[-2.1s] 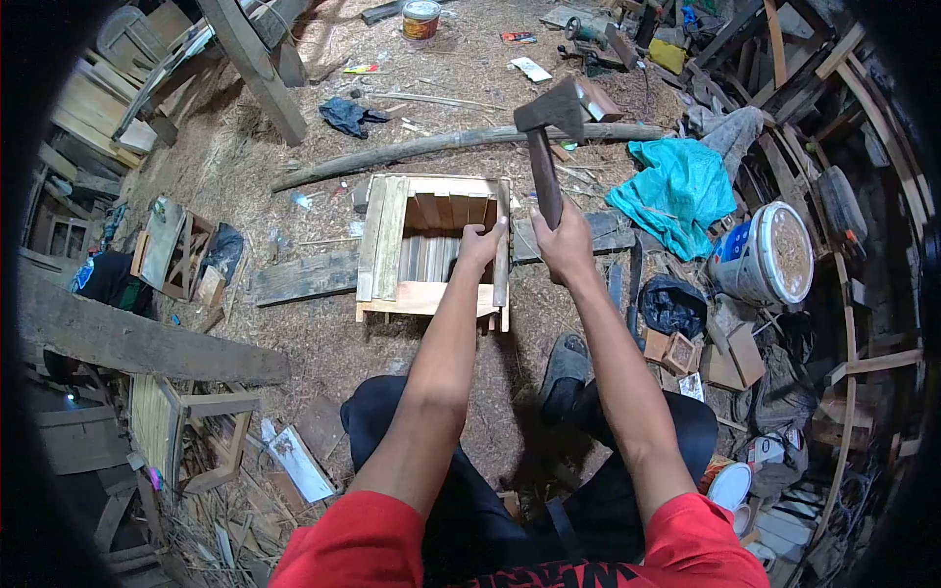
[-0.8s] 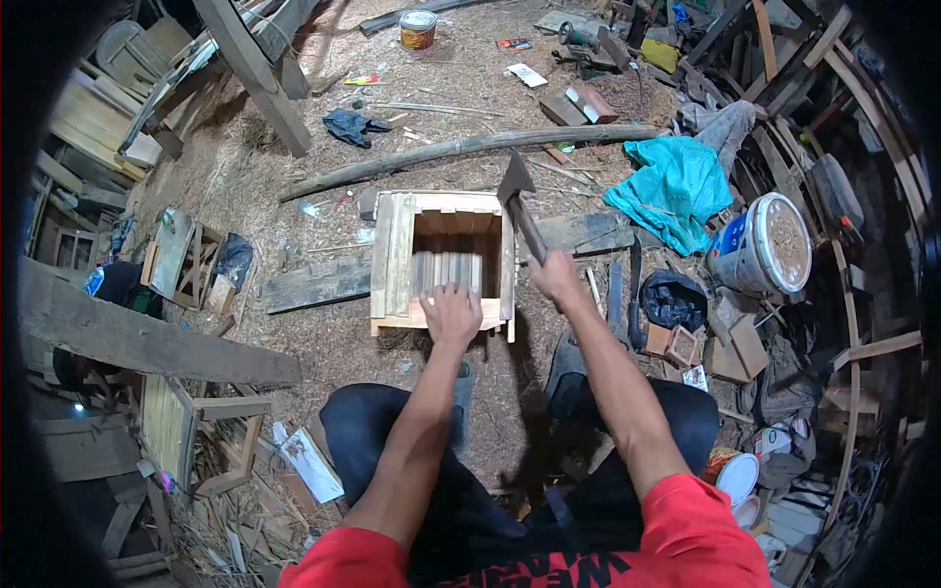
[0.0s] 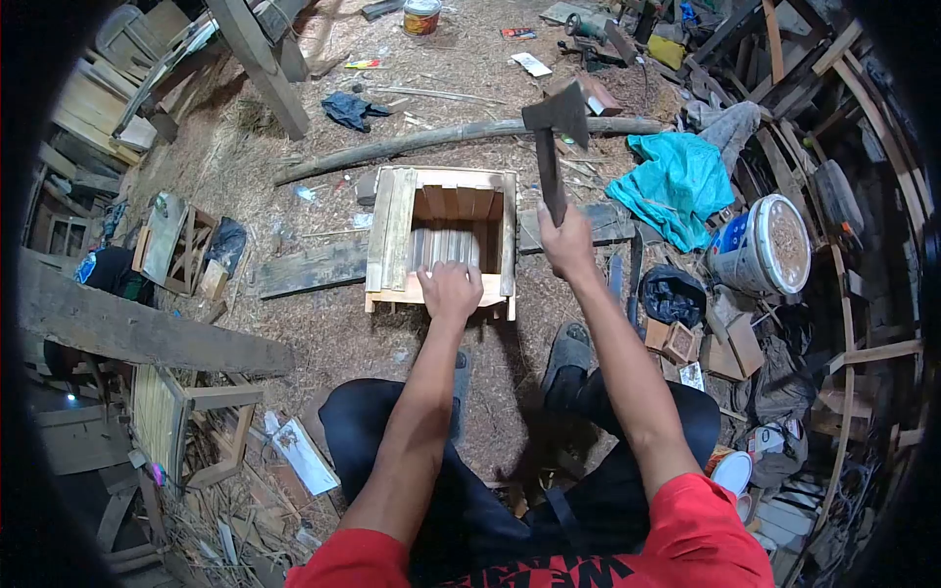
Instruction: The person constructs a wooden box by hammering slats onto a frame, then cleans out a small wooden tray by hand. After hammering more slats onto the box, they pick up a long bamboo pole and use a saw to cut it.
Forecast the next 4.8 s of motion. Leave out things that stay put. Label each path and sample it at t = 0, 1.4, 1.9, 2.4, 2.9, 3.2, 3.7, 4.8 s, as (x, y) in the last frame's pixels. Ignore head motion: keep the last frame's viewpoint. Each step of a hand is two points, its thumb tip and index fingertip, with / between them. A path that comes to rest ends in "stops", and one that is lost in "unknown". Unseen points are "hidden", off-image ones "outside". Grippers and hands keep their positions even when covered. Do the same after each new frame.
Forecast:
hatchet with wooden handle: (550, 154) (556, 199) (539, 200) (582, 214) (568, 209) (571, 191) (575, 186) (542, 274)
slatted wooden box: (443, 240) (460, 233) (466, 230) (455, 235) (452, 227) (450, 220) (447, 225) (431, 230)
left hand: (470, 267)/(463, 276) (473, 267)/(464, 275) (476, 261)/(458, 239) (491, 262)/(472, 257) (485, 257)/(471, 270) (486, 239)/(471, 255) (488, 243)/(476, 257) (479, 252)/(471, 248)
right hand: (541, 205)/(549, 211) (545, 218)/(547, 222) (525, 223)/(525, 221) (562, 211)/(559, 217) (545, 211)/(542, 216) (558, 194)/(554, 201) (560, 185)/(562, 191) (526, 297)/(530, 309)

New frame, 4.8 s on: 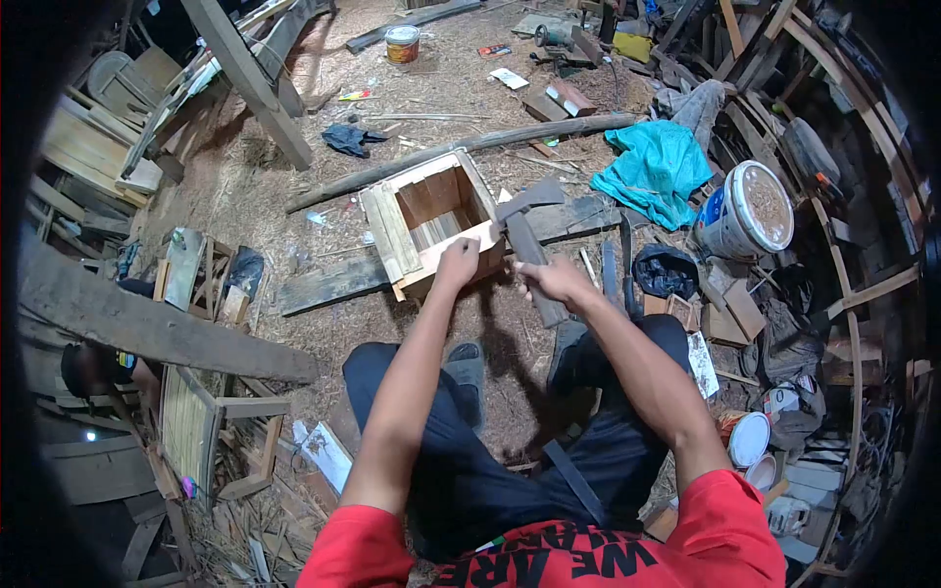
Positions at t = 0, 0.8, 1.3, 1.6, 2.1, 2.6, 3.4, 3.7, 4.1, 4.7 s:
hatchet with wooden handle: (528, 247) (472, 326) (483, 528) (536, 501) (500, 308) (506, 272) (494, 260) stops
slatted wooden box: (434, 225) (435, 252) stops
left hand: (477, 243)/(470, 242) (478, 265)/(499, 282) (440, 519)/(466, 495) (493, 504)/(492, 492) (506, 245)/(530, 267) (488, 218)/(498, 242) (465, 216)/(489, 224) (463, 217)/(487, 223) (481, 231)/(505, 238) (481, 228)/(503, 234)
right hand: (517, 266)/(522, 278) (523, 285)/(520, 250) (561, 500)/(565, 473) (574, 470)/(598, 423) (559, 270)/(561, 240) (575, 242)/(591, 211) (522, 282)/(513, 299) (522, 277)/(515, 297) (517, 293)/(506, 297) (522, 295)/(510, 300)

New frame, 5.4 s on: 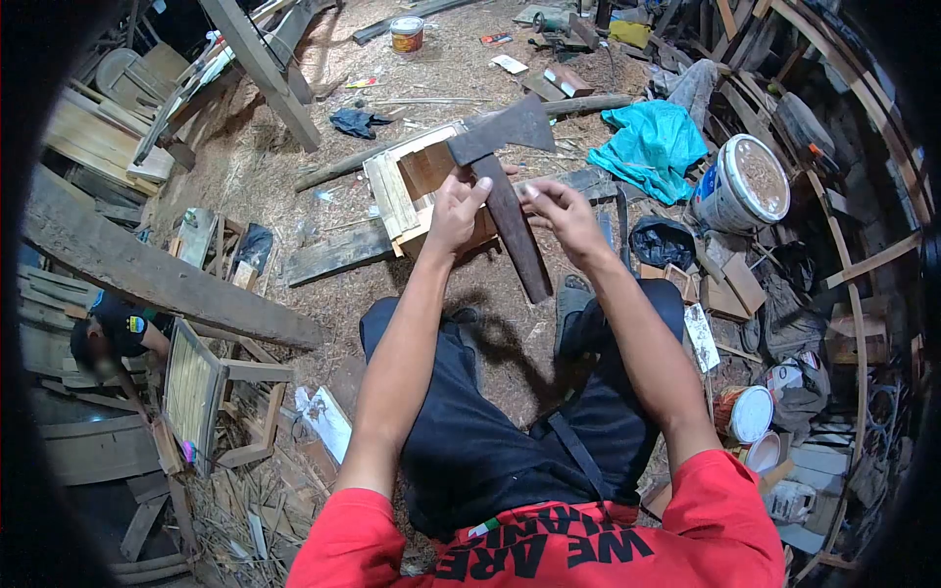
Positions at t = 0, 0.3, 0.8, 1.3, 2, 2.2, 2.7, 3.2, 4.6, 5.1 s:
hatchet with wooden handle: (503, 191) (533, 190) (531, 208) (512, 226) (523, 251) (509, 241) (511, 204) (541, 179) (561, 230) (571, 227)
left hand: (489, 178)/(500, 164) (515, 202)/(515, 180) (523, 231)/(545, 207) (510, 195)/(525, 180) (506, 265)/(515, 223) (495, 189)/(508, 185) (464, 162)/(472, 168) (469, 152)/(485, 157) (483, 170)/(498, 175) (499, 176)/(511, 174)
right hand: (526, 195)/(521, 190) (572, 172)/(544, 174) (595, 159)/(552, 179) (575, 179)/(576, 182) (598, 233)/(596, 202) (589, 172)/(576, 168) (528, 209)/(518, 222) (577, 190)/(530, 196) (567, 191)/(543, 221) (549, 218)/(559, 211)

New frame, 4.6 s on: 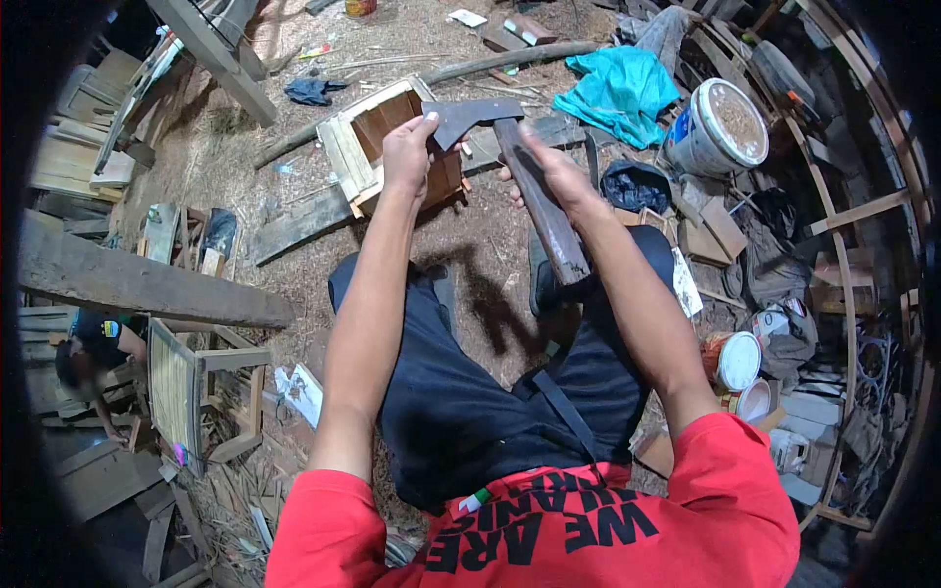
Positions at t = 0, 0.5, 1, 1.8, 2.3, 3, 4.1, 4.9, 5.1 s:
hatchet with wooden handle: (522, 169) (533, 165) (506, 180) (496, 148) (473, 152) (481, 125) (531, 165) (535, 135) (540, 151)
slatted wooden box: (385, 147) (385, 147) (385, 147) (389, 140) (388, 146) (390, 145) (397, 153) (465, 131) (477, 146)
left hand: (433, 113)/(450, 117) (450, 117)/(464, 115) (442, 124)/(456, 124) (436, 175)/(412, 144) (427, 177)/(414, 150) (427, 171)/(411, 149) (465, 144)/(449, 155) (401, 115)/(410, 144) (418, 142)/(428, 148)
right hand: (526, 125)/(503, 162) (508, 156)/(519, 149) (490, 190)/(496, 187) (478, 146)/(478, 155) (474, 164)/(485, 156) (467, 137)/(480, 133) (511, 147)/(512, 155) (517, 133)/(517, 143) (524, 145)/(521, 156)

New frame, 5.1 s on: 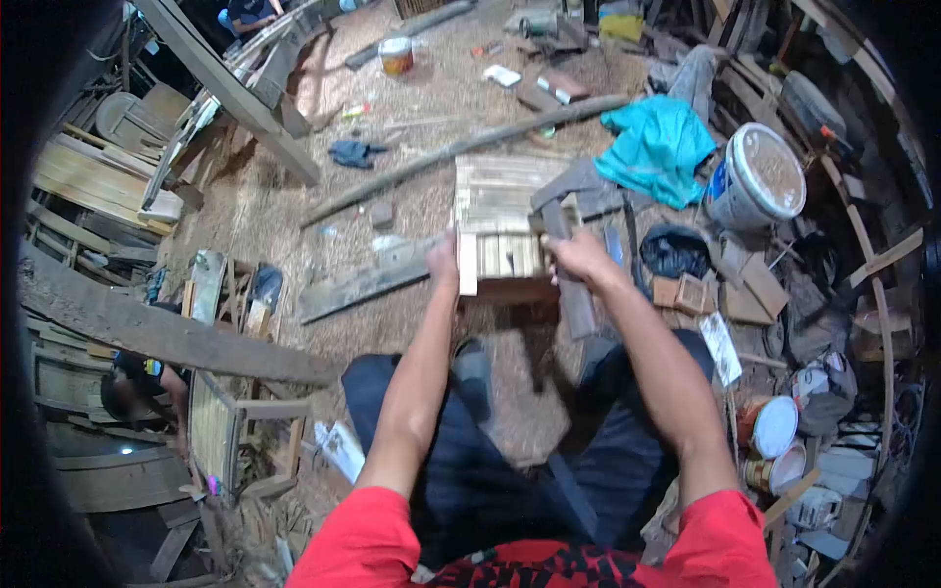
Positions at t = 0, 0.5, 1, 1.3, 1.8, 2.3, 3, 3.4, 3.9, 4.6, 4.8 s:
hatchet with wooden handle: (566, 243) (556, 246) (527, 280) (532, 311) (571, 310) (567, 297) (655, 359) (655, 345) stops
slatted wooden box: (509, 228) (500, 232) (494, 250) (497, 260) (496, 263) (494, 259) (478, 274) stops
left hand: (450, 227)/(461, 231) (442, 234)/(446, 245) (430, 273)/(434, 282) (440, 291)/(439, 294) (506, 318)/(498, 281) (515, 323)/(506, 282) (630, 320)/(632, 312) (662, 300)/(661, 296) (678, 258)/(680, 255) (685, 276)/(684, 274) (692, 277)/(695, 273)
right hand: (548, 240)/(547, 251) (537, 258)/(540, 263) (517, 302)/(533, 293) (523, 328)/(537, 317) (556, 318)/(569, 312) (558, 324)/(574, 316) (654, 345)/(658, 355) (681, 325)/(684, 327) (694, 256)/(693, 253) (699, 288)/(700, 287) (704, 289)/(704, 289)

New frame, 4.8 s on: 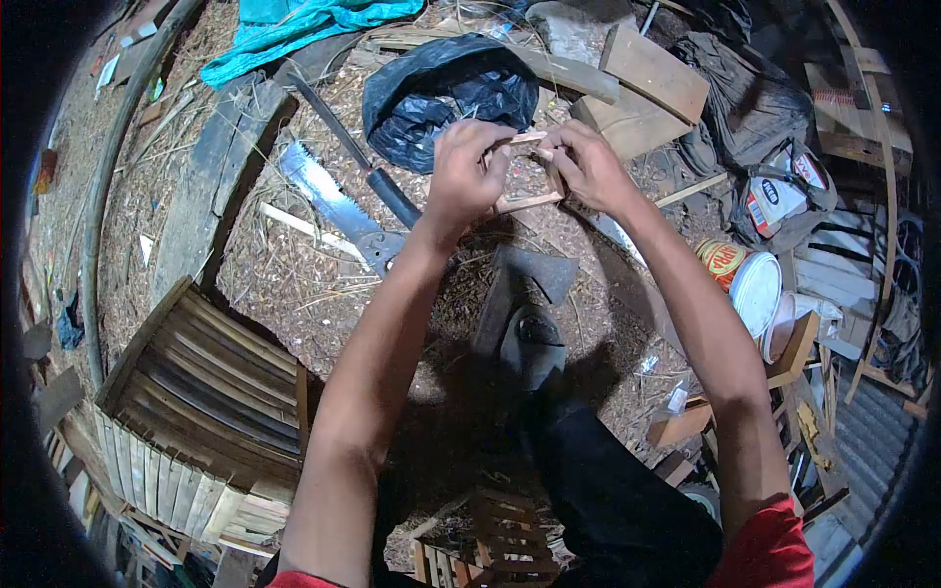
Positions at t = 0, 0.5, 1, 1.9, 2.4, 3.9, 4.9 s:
hatchet with wooden handle: (509, 291) (509, 291) (509, 291) (509, 291) (509, 291) (502, 294) (491, 385)
left hand: (507, 148)/(510, 134) (494, 126)/(494, 124) (470, 116)/(472, 103) (429, 133)/(411, 125) (423, 133)/(411, 118) (464, 219)/(461, 215) (156, 504)/(131, 468)
right hand: (548, 152)/(549, 148) (545, 136)/(535, 134) (541, 117)/(536, 111) (460, 114)/(455, 102) (442, 108)/(452, 100) (503, 250)/(532, 276) (402, 304)/(415, 271)

